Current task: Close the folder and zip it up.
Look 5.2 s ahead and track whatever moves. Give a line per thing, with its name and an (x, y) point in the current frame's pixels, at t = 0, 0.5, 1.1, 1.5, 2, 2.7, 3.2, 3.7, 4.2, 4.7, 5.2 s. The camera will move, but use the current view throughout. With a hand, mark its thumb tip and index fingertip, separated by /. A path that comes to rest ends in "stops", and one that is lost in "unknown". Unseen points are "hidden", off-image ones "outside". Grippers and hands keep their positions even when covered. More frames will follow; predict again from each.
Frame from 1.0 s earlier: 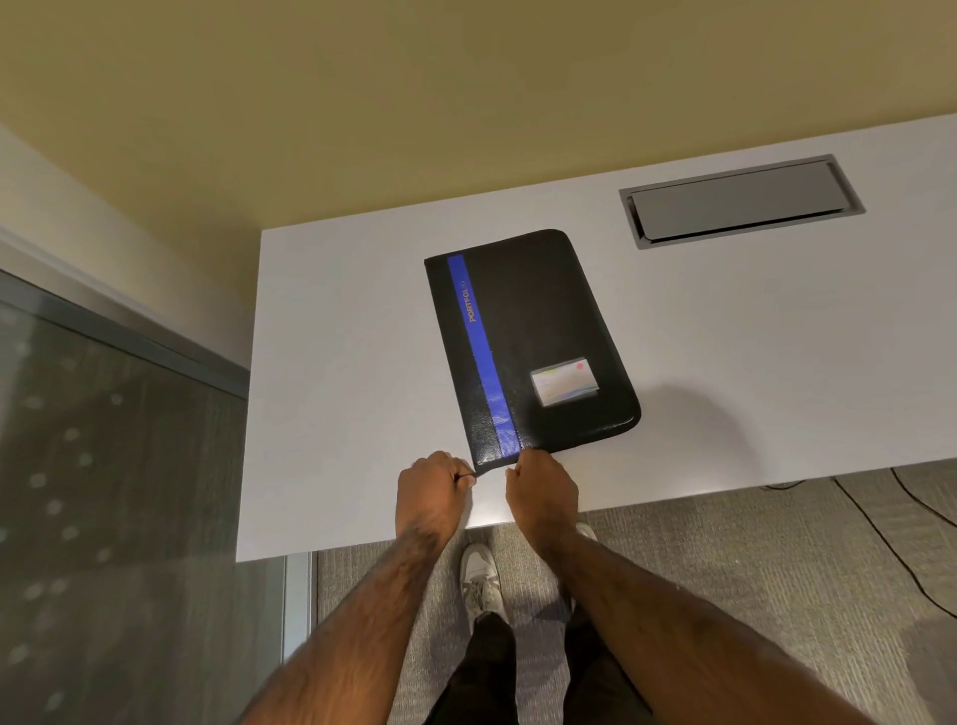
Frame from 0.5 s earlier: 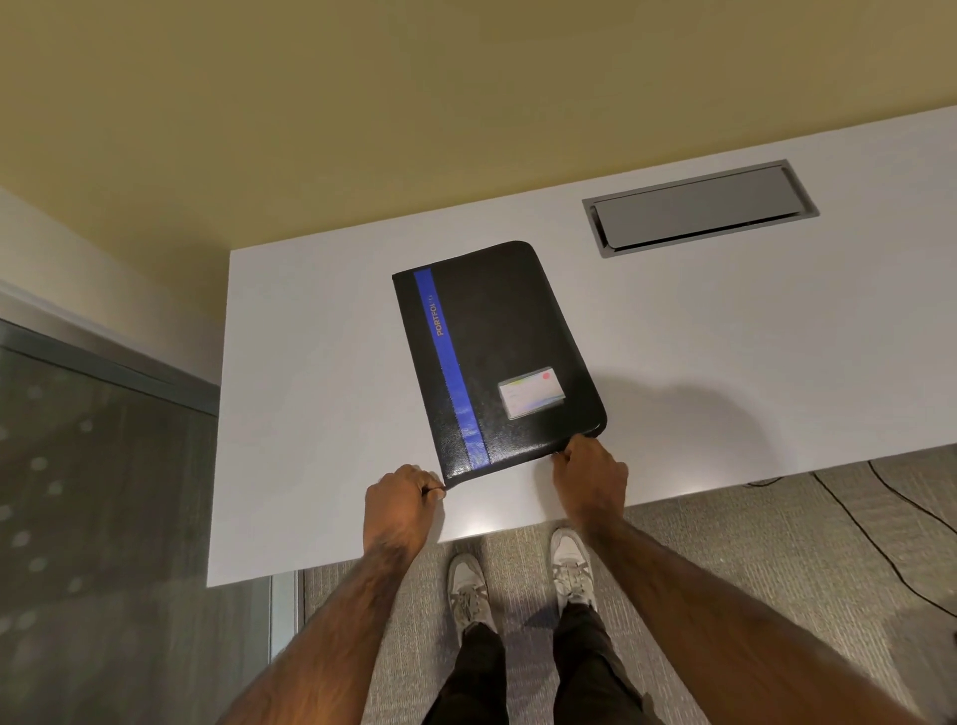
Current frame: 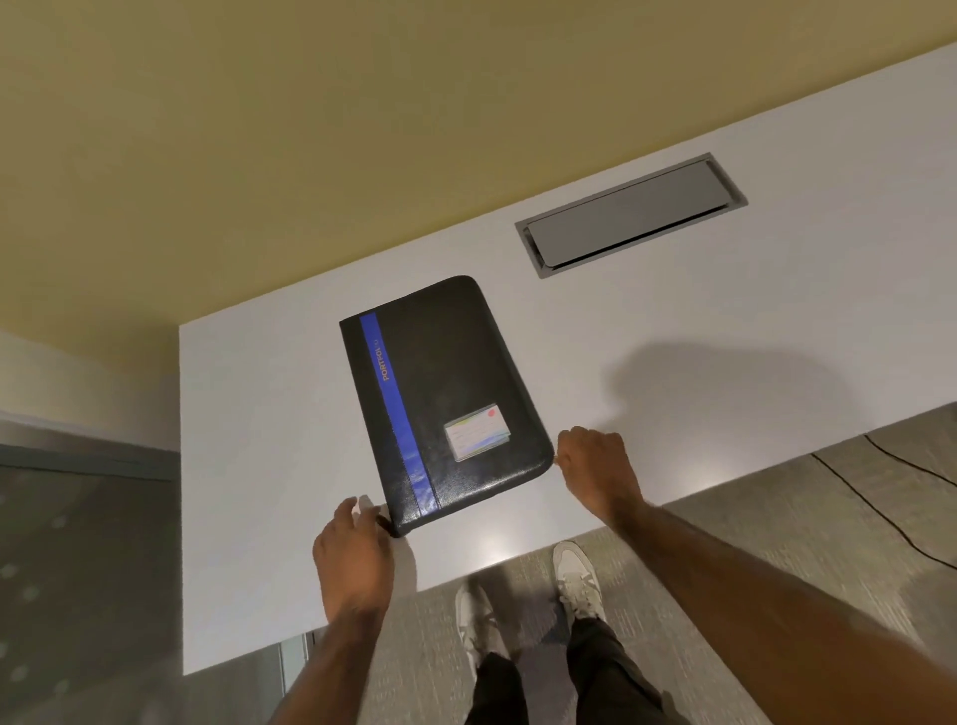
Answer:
left hand: (382, 533)/(378, 514) (564, 454)/(517, 401) (556, 448)/(518, 407) (555, 453)/(518, 411) (565, 453)/(529, 406) (435, 328)/(430, 322) (499, 302)/(489, 282) (497, 302)/(493, 278) (469, 271)/(458, 264) (458, 270)/(446, 265) (384, 301)/(369, 306)
right hand: (558, 461)/(566, 459) (564, 449)/(564, 442) (551, 409)/(547, 384) (523, 354)/(519, 326) (502, 306)/(509, 294) (494, 340)/(499, 340) (496, 342)/(497, 340) (504, 335)/(499, 340) (499, 337)/(500, 338) (480, 282)/(479, 287) (477, 288)/(481, 293)

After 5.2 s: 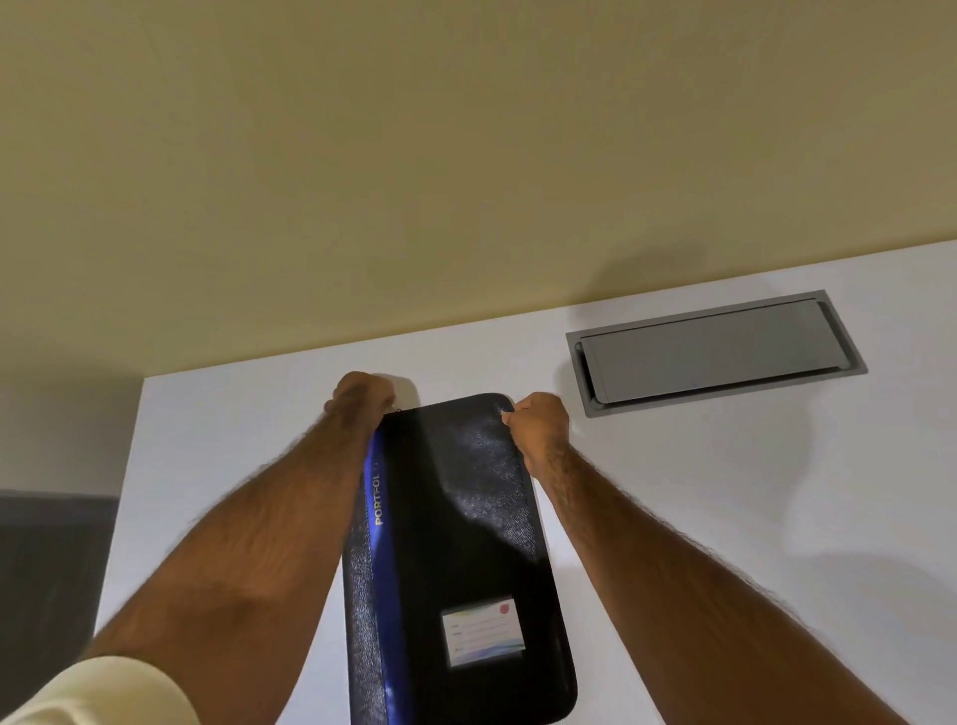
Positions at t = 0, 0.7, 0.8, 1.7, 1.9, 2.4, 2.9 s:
black zip folder with blue stripe: (455, 556) (450, 560) (449, 561) (473, 521) (496, 484) (500, 464) (497, 460)
left hand: (390, 403)/(371, 402) (335, 422)/(337, 447) (337, 440)/(345, 466) (393, 523)/(397, 512) (411, 490)/(416, 478) (410, 468)/(418, 458) (428, 471)/(410, 456)
right hand: (505, 414)/(509, 418) (514, 428)/(513, 427) (516, 442)/(514, 439) (577, 506)/(555, 501) (591, 474)/(570, 467) (584, 438)/(571, 443) (565, 436)/(560, 430)

